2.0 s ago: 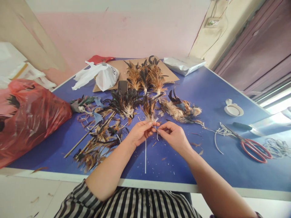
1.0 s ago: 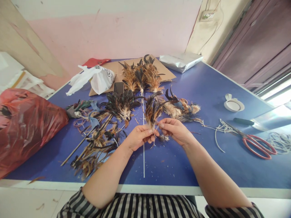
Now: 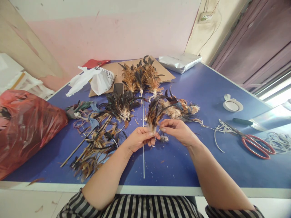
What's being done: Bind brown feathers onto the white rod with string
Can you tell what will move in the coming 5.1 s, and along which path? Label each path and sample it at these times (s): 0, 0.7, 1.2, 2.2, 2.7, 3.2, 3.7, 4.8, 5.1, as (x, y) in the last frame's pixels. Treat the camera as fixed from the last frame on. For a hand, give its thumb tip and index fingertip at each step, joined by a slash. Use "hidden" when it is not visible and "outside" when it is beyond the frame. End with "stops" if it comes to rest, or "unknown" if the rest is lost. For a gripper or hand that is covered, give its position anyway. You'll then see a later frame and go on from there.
bunch of brown and black feathers: (154, 116) (156, 117) (171, 146) (152, 116) (157, 119) (158, 140) (167, 140) (171, 136) (154, 110)
short piece of white string: (155, 139) (158, 140) (160, 160) stops
left hand: (154, 133)/(158, 137) (155, 135)/(159, 139) (155, 154)/(157, 159) (153, 131)/(156, 132) (157, 135)/(158, 138) (159, 141)/(156, 147) (162, 144)/(157, 150) (160, 140)/(159, 145) (153, 128)/(154, 132)
right hand: (162, 130)/(161, 129) (169, 120)/(170, 121) (191, 108)/(194, 113) (165, 120)/(166, 122) (164, 123)/(164, 124) (155, 133)/(152, 134) (151, 131)/(149, 133) (155, 131)/(147, 127) (157, 124)/(158, 123)

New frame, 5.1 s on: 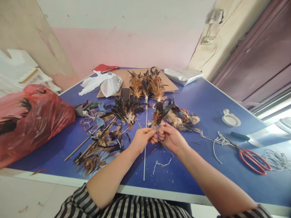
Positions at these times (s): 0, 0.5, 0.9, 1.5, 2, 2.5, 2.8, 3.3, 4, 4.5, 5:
bunch of brown and black feathers: (159, 116) (157, 117) (150, 113) (170, 141) (150, 117) (154, 117) (159, 120) (160, 118) (157, 119) (156, 120) (157, 122)
left hand: (157, 131)/(157, 136) (154, 130)/(155, 134) (151, 126)/(151, 131) (160, 142)/(159, 147) (151, 129)/(153, 129) (154, 131)/(156, 131) (157, 134)/(159, 136) (153, 133)/(155, 136) (154, 131)/(155, 132) (155, 131)/(156, 133) (158, 134)/(157, 138)
right hand: (161, 128)/(162, 128) (157, 129)/(159, 127) (153, 133)/(152, 135) (159, 135)/(161, 137) (158, 131)/(158, 134) (158, 128)/(157, 130) (156, 131)/(157, 134) (156, 132)/(154, 128) (159, 129)/(158, 130) stops

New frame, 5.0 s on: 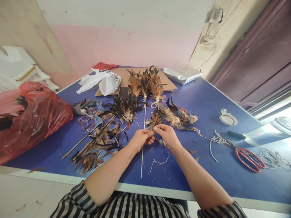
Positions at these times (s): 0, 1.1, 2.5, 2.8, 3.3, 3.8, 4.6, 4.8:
bunch of brown and black feathers: (155, 121) (154, 124) (151, 123) stops
left hand: (156, 133)/(155, 136) (154, 132)/(152, 136) (152, 133)/(150, 137) (151, 131)/(150, 134) (152, 137)/(152, 135) (151, 136)/(151, 137) (150, 139)/(150, 137) (150, 139)/(151, 139)
right hand: (155, 128)/(154, 130) (154, 130)/(153, 132) (155, 135)/(154, 138) (154, 135)/(153, 138) (153, 134)/(152, 136) (155, 132)/(153, 131) (155, 137)/(151, 137) (154, 136)/(148, 136)

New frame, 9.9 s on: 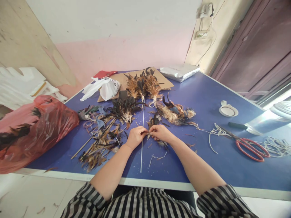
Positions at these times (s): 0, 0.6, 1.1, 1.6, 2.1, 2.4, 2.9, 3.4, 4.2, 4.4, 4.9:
bunch of brown and black feathers: (153, 124) (152, 123) (151, 123) (151, 123) (151, 124) (150, 121) (147, 121) (148, 120) (148, 121) (146, 123) (120, 110)
left hand: (147, 133)/(148, 134) (146, 133)/(148, 134) (147, 133)/(148, 135) (147, 134)/(148, 135) (144, 137)/(146, 140) (146, 136)/(146, 137) (148, 130)/(147, 131) (149, 131)/(147, 133) (145, 128)/(147, 130) (147, 130)/(146, 130) (126, 119)/(124, 118)
right hand: (152, 134)/(150, 134) (151, 134)/(149, 133) (152, 134)/(151, 134) (152, 135)/(150, 134) (154, 134)/(152, 133) (153, 131)/(152, 131) (152, 130)/(153, 129) (154, 128)/(155, 130) (156, 128)/(155, 129) (154, 131)/(152, 132) (157, 126)/(155, 122)

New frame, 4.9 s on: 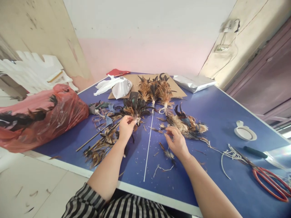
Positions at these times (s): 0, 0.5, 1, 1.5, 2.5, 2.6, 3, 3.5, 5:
small brown feather: hidden hidden hidden (164, 130) (157, 126) (159, 126) (162, 128) (162, 127) (161, 124)
small grey-brown feather: (168, 154) (168, 154) (168, 154) (168, 154) (169, 139) (171, 135) (164, 134) (162, 133) (161, 131)
left hand: (136, 121)/(134, 120) (128, 118)/(127, 114) (166, 134)/(168, 134) (165, 137)/(164, 138) (160, 134)/(157, 133) (161, 136)/(159, 135) (165, 140)/(162, 139) (162, 138)/(160, 135) (161, 136)/(161, 135)
right hand: (167, 135)/(166, 130) (184, 130)/(182, 129) (174, 139)/(175, 142) (167, 136)/(167, 137) (171, 140)/(173, 144) (172, 136)/(173, 139) (167, 133)/(168, 136) (173, 130)/(172, 133) (162, 133)/(162, 134)

